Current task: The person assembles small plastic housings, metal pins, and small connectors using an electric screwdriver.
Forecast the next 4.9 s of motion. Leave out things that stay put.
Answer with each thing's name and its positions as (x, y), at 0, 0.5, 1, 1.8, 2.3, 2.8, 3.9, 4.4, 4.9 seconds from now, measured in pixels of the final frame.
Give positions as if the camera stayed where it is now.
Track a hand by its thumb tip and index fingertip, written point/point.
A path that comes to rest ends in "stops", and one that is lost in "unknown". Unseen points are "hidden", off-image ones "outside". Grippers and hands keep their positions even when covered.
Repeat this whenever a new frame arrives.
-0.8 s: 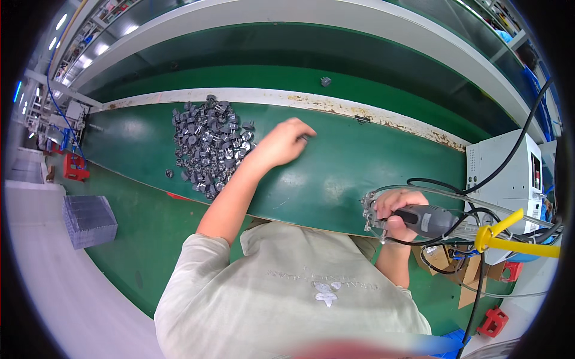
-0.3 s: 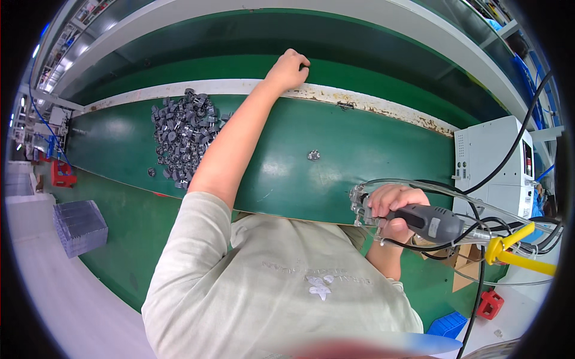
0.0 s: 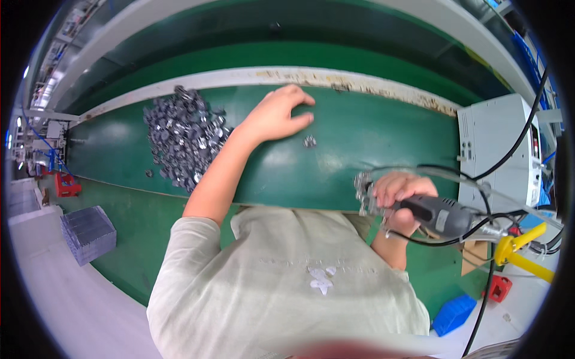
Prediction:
gray electric screwdriver: (435, 215) (428, 195) (424, 189) (400, 185) (419, 207) (410, 198) (416, 204) (414, 209) (418, 196)
small gray plug housing with metal pins: (309, 142) (309, 142) (329, 168) stops
left hand: (306, 115)/(309, 102) (326, 175)/(334, 155) (327, 176)/(329, 162) (328, 176)/(330, 165) (327, 176)/(332, 163) (326, 176)/(331, 165) (327, 178)/(332, 171) (327, 178)/(323, 174) (327, 176)/(330, 163)
right hand: (399, 220)/(402, 194) (414, 201)/(408, 177) (402, 191)/(400, 171) (344, 176)/(361, 169) (397, 215)/(396, 187) (380, 200)/(386, 182) (396, 211)/(394, 185) (397, 223)/(393, 191) (397, 202)/(393, 181)

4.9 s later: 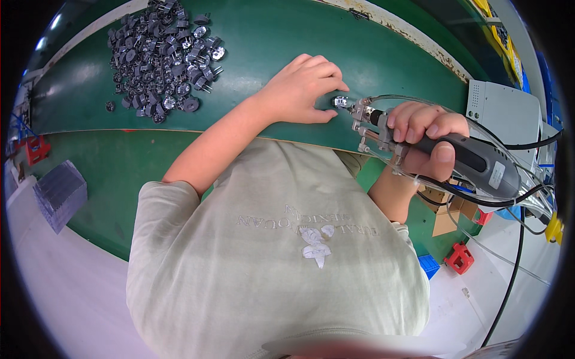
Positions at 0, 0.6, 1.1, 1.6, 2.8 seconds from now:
gray electric screwdriver: (464, 157) (455, 156) (434, 160) (474, 182) (450, 148)
small gray plug housing with metal pins: (341, 101) (341, 103) (341, 102) (337, 38) outside
left hand: (332, 109)/(338, 94) (330, 109)/(339, 97) (330, 107)/(337, 96) (334, 44)/(335, 33) (294, 42)/(300, 25)
right hand: (444, 157)/(434, 131) (434, 155)/(425, 129) (374, 136)/(392, 126) (444, 190)/(441, 146) (423, 149)/(425, 122)

